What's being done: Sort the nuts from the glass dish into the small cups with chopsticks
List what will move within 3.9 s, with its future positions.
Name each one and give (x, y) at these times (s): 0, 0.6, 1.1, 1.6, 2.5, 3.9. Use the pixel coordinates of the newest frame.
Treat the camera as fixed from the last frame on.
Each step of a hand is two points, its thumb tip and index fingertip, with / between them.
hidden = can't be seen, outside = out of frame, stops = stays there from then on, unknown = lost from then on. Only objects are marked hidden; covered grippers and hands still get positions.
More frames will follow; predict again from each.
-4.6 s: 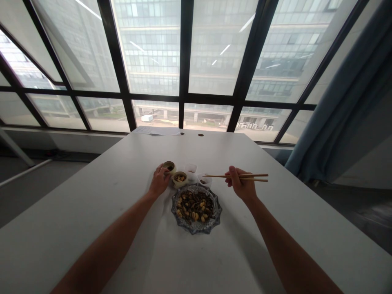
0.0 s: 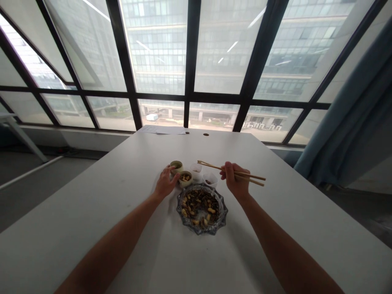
pair of wooden chopsticks: (232, 171) (238, 173) (222, 189) (220, 193) (221, 188) (219, 189)
right hand: (227, 162)/(222, 171) (233, 161)/(228, 173) (209, 184)/(216, 196) (208, 186)/(215, 198) (210, 179)/(214, 192) (208, 183)/(212, 194)

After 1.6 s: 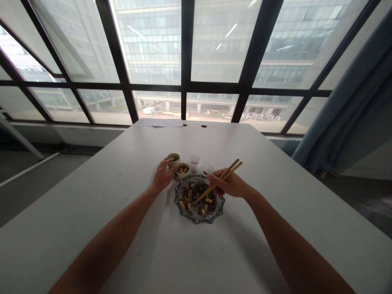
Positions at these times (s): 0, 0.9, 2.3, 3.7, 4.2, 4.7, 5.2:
pair of wooden chopsticks: (217, 183) (218, 178) (216, 179) (237, 162) (223, 165) (231, 169) (230, 170)
left hand: (175, 166)/(172, 160) (175, 166)/(173, 160) (172, 165)/(172, 161) (172, 167)/(168, 168) (172, 167)/(169, 167) (171, 167)/(171, 161) (171, 167)/(171, 160)
right hand: (205, 176)/(212, 188) (207, 169)/(211, 182) (205, 174)/(209, 185) (245, 150)/(236, 161) (220, 157)/(217, 164) (224, 159)/(222, 172) (224, 159)/(222, 172)

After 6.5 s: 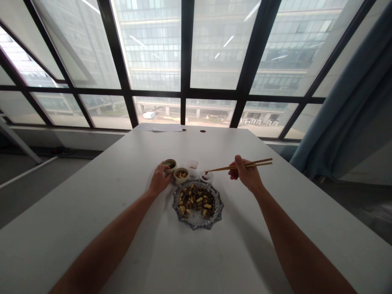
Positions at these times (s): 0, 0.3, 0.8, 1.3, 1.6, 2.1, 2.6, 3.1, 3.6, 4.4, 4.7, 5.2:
pair of wooden chopsticks: (239, 166) (241, 170) (221, 181) (223, 189) (220, 183) (223, 183) (222, 184) (222, 183) (223, 182) (231, 172) (232, 166) (192, 161)
right hand: (237, 154)/(232, 166) (235, 156)/(232, 173) (210, 173)/(215, 186) (210, 182)/(220, 196) (209, 175)/(214, 188) (210, 178)/(217, 190) (209, 179)/(217, 190) (210, 177)/(216, 189) (213, 174)/(217, 186) (232, 157)/(228, 172) (237, 152)/(229, 164) (184, 154)/(188, 164)

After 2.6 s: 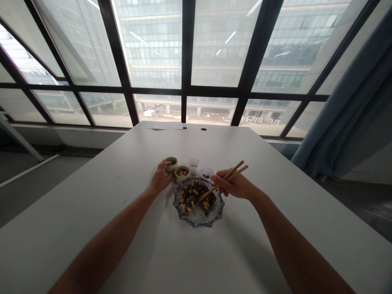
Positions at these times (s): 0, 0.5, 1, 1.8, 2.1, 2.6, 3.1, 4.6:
pair of wooden chopsticks: (223, 182) (223, 182) (224, 181) (232, 170) (233, 164) (193, 159) (218, 170) (228, 187)
right hand: (210, 177)/(218, 188) (211, 175)/(217, 187) (214, 172)/(218, 184) (233, 156)/(229, 170) (239, 150)/(230, 163) (185, 152)/(188, 162) (213, 156)/(210, 172) (211, 184)/(224, 195)

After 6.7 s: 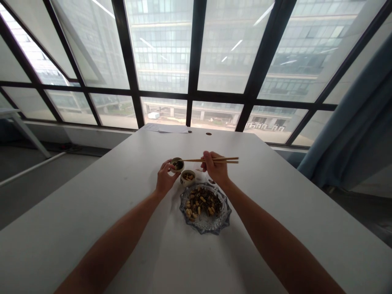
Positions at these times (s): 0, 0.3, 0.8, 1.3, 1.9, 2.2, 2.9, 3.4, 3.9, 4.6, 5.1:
pair of wooden chopsticks: (211, 160) (212, 162) (225, 183) (226, 193) (231, 191) (230, 189) (224, 194) (236, 177) (248, 177) (236, 181) (236, 186)
right hand: (205, 151)/(203, 162) (207, 154)/(206, 166) (216, 175)/(217, 187) (214, 183)/(220, 197) (217, 183)/(223, 197) (219, 178)/(222, 194) (211, 187)/(217, 199) (238, 161)/(235, 175) (252, 163)/(239, 172) (231, 169)/(228, 182) (227, 176)/(227, 190)

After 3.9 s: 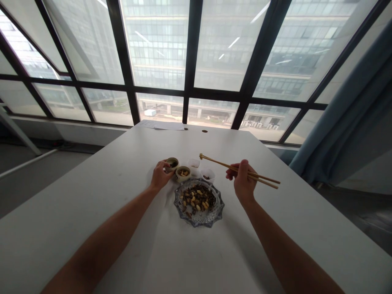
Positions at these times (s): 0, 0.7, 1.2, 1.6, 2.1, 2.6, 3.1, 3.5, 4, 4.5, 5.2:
pair of wooden chopsticks: (241, 171) (229, 175) (229, 180) (229, 181) (230, 179) (226, 181) (225, 183) (228, 179) (234, 173) (227, 180) (242, 170)
left hand: (174, 171)/(170, 167) (174, 171)/(170, 166) (174, 171)/(170, 166) (174, 171)/(170, 166) (174, 171)/(170, 166) (173, 171)/(170, 166) (173, 171)/(170, 164) (175, 171)/(167, 156) (173, 169)/(165, 154) (174, 170)/(167, 159) (184, 176)/(185, 174)
right hand: (244, 158)/(233, 167) (224, 163)/(221, 177) (220, 170)/(220, 184) (217, 175)/(223, 188) (219, 174)/(222, 186) (216, 176)/(220, 186) (212, 179)/(218, 191) (220, 172)/(220, 182) (234, 163)/(229, 174) (219, 173)/(219, 182) (244, 159)/(236, 168)

